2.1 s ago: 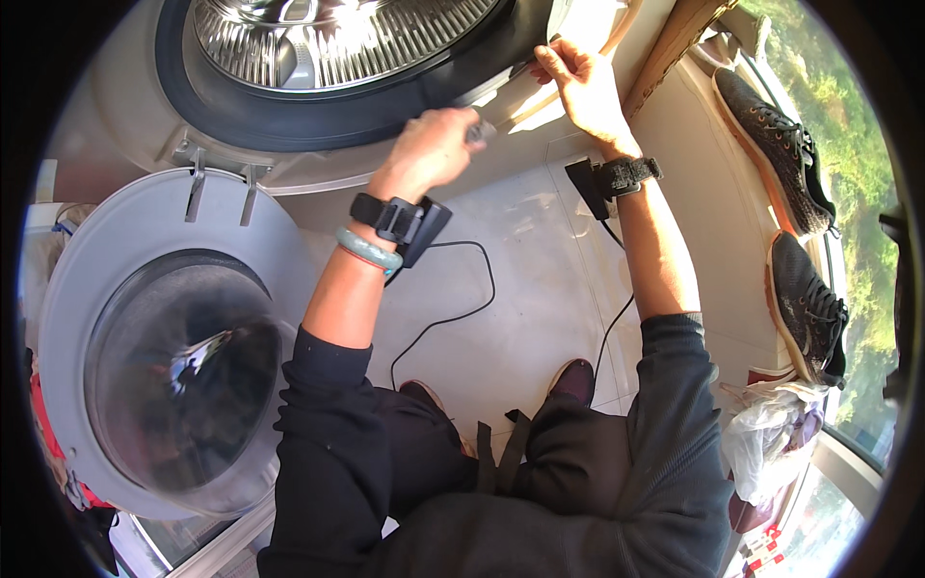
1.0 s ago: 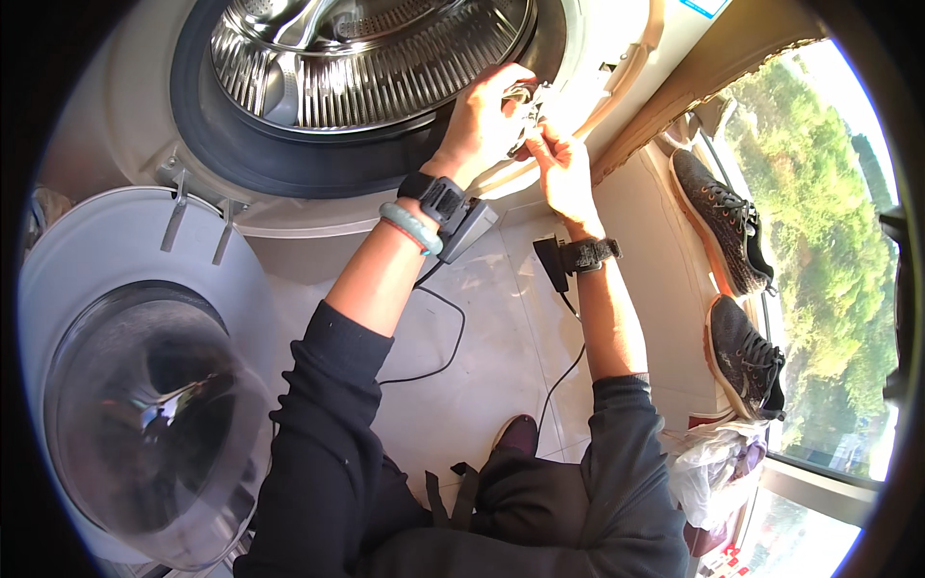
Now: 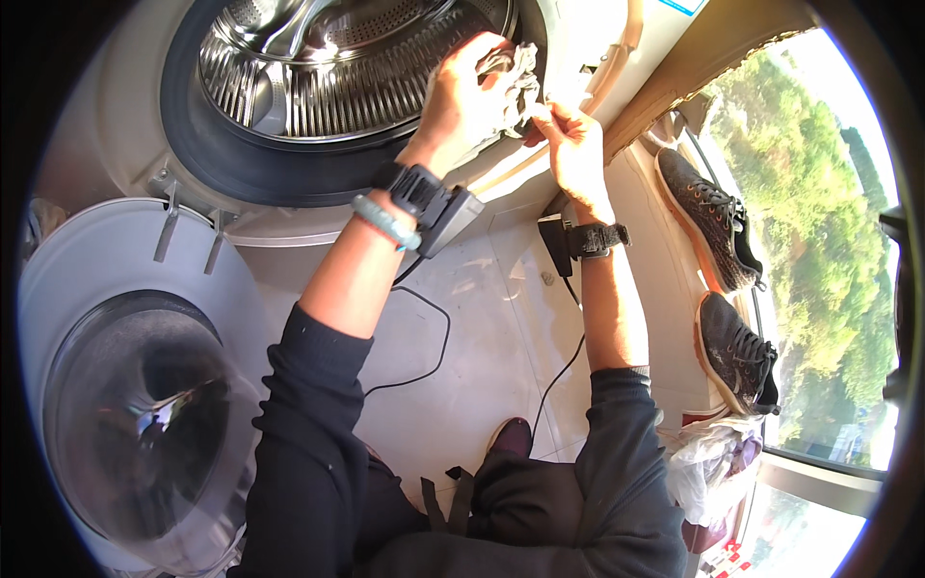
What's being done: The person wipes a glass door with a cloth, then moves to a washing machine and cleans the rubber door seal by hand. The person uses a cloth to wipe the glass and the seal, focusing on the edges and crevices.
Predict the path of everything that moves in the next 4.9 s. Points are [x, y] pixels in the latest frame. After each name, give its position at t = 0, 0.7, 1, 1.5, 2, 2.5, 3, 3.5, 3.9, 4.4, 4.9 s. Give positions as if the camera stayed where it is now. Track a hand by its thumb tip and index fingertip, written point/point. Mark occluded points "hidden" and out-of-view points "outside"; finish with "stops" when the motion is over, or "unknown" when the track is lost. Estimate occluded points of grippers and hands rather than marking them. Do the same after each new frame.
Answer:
grey cleaning cloth: [512, 87] [518, 156] [515, 102] [523, 113] [519, 141] [526, 112] [518, 134] [523, 104] [529, 117] [492, 149] [452, 139]
left hand: [514, 76]/[511, 53] [518, 166]/[520, 147] [519, 95]/[509, 77] [514, 110]/[524, 86] [515, 147]/[521, 126] [517, 107]/[526, 83] [507, 133]/[519, 116] [505, 115]/[523, 84] [521, 123]/[529, 95] [493, 156]/[498, 136] [462, 133]/[460, 104]
right hand: [532, 108]/[523, 113] [541, 88]/[531, 119] [542, 91]/[529, 121] [536, 96]/[537, 119] [550, 92]/[550, 86] [550, 96]/[545, 93] stops

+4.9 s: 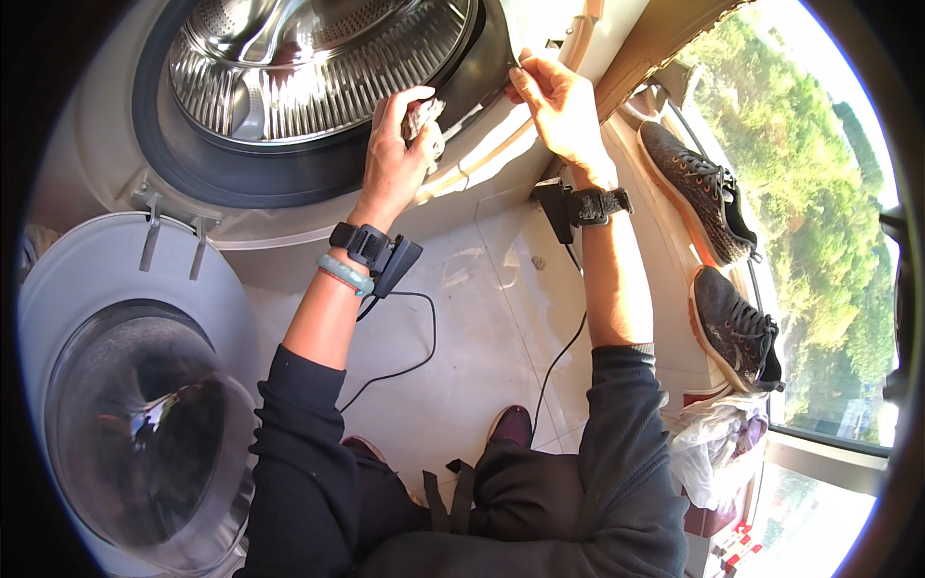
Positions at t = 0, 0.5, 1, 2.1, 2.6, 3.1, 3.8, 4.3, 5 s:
grey cleaning cloth: [423, 127] [460, 126] [384, 166] [358, 148] [392, 140] [427, 228] [461, 164] [413, 113] [424, 146]
left hand: [433, 120]/[429, 92] [465, 127]/[471, 116] [404, 151]/[403, 145] [351, 121]/[347, 111] [380, 137]/[394, 117] [427, 219]/[437, 214] [454, 178]/[439, 149] [411, 156]/[422, 166] [421, 173]/[429, 173]
right hand: [513, 72]/[512, 75] [513, 75]/[513, 71] [508, 74]/[510, 75] [469, 134]/[490, 150] [466, 134]/[464, 149] [466, 134]/[468, 149] [458, 179]/[466, 133] [436, 112]/[413, 97] [455, 145]/[426, 125]

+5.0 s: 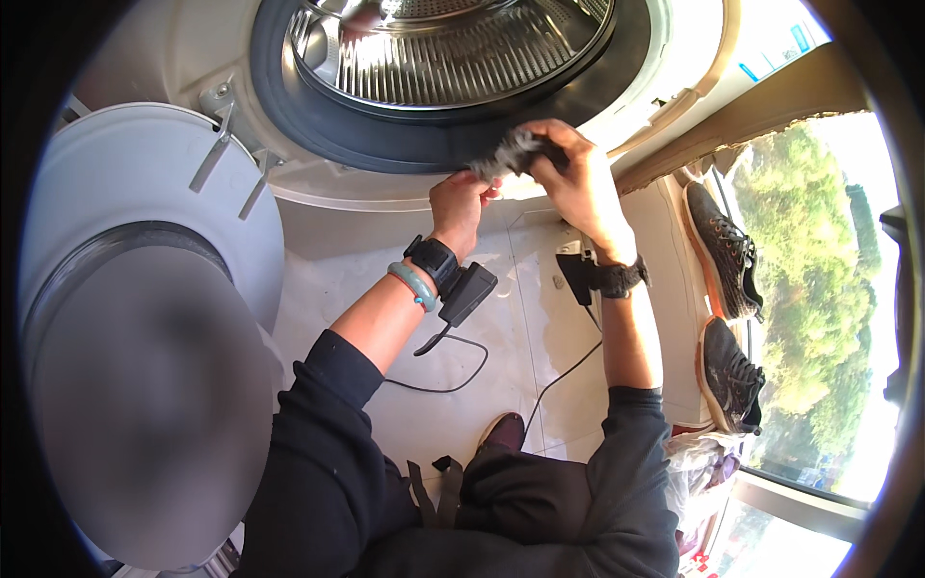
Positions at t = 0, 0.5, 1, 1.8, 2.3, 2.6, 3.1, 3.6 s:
grey cleaning cloth: [517, 152] [499, 162] [476, 167] [483, 151] [477, 158] [471, 156] [457, 142] [516, 178]
left hand: [489, 173]/[495, 176] [490, 176]/[493, 177] [488, 178]/[489, 180] [493, 172]/[498, 178] [490, 175]/[496, 178] [493, 171]/[496, 178] [491, 174]/[494, 181] [458, 191]/[459, 199]
right hand: [547, 160]/[526, 133] [508, 168]/[503, 166] [481, 177]/[471, 162] [484, 155]/[479, 142] [488, 165]/[476, 153] [484, 164]/[480, 159] [469, 167]/[461, 143] [547, 188]/[547, 162]

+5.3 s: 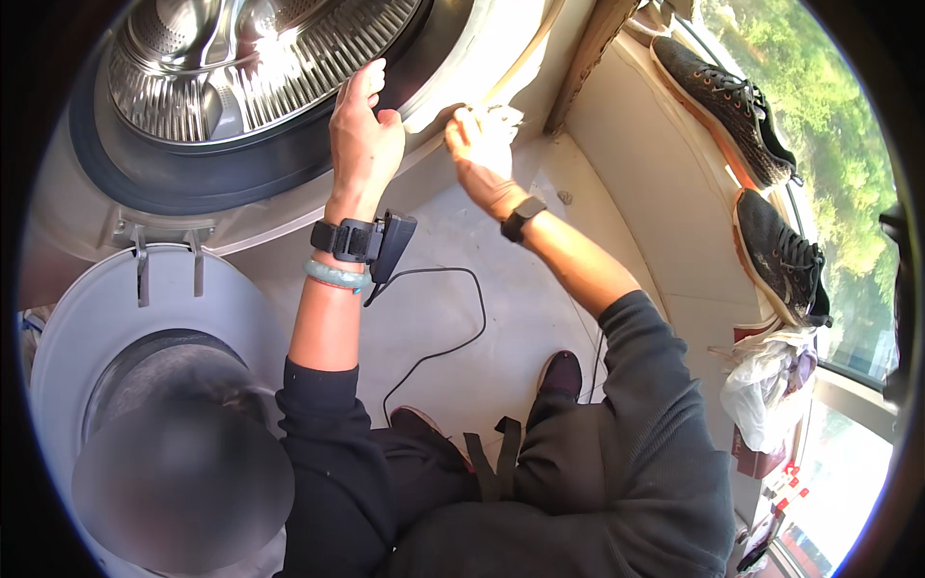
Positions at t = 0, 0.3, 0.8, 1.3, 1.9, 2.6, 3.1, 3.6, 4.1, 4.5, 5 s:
grey cleaning cloth: [494, 123] hidden hidden hidden hidden [400, 173] [351, 177] [393, 130] [328, 209] [410, 141] [406, 154]
left hand: [381, 111]/[382, 64] [402, 113]/[410, 84] [406, 115]/[410, 85] [375, 116]/[395, 93] [359, 125]/[379, 103] [337, 147]/[347, 128] [339, 150]/[342, 138] [332, 147]/[339, 131] [311, 129]/[323, 126] [344, 129]/[330, 127] [351, 141]/[334, 125]
right hand: [457, 143]/[450, 123] [402, 182]/[394, 170] [399, 178]/[396, 173] [346, 226]/[336, 214] [339, 231]/[334, 221] [409, 166]/[410, 154] [372, 182]/[364, 163] [389, 145]/[393, 124] [341, 201]/[326, 193] [425, 154]/[426, 134] [418, 155]/[420, 147]

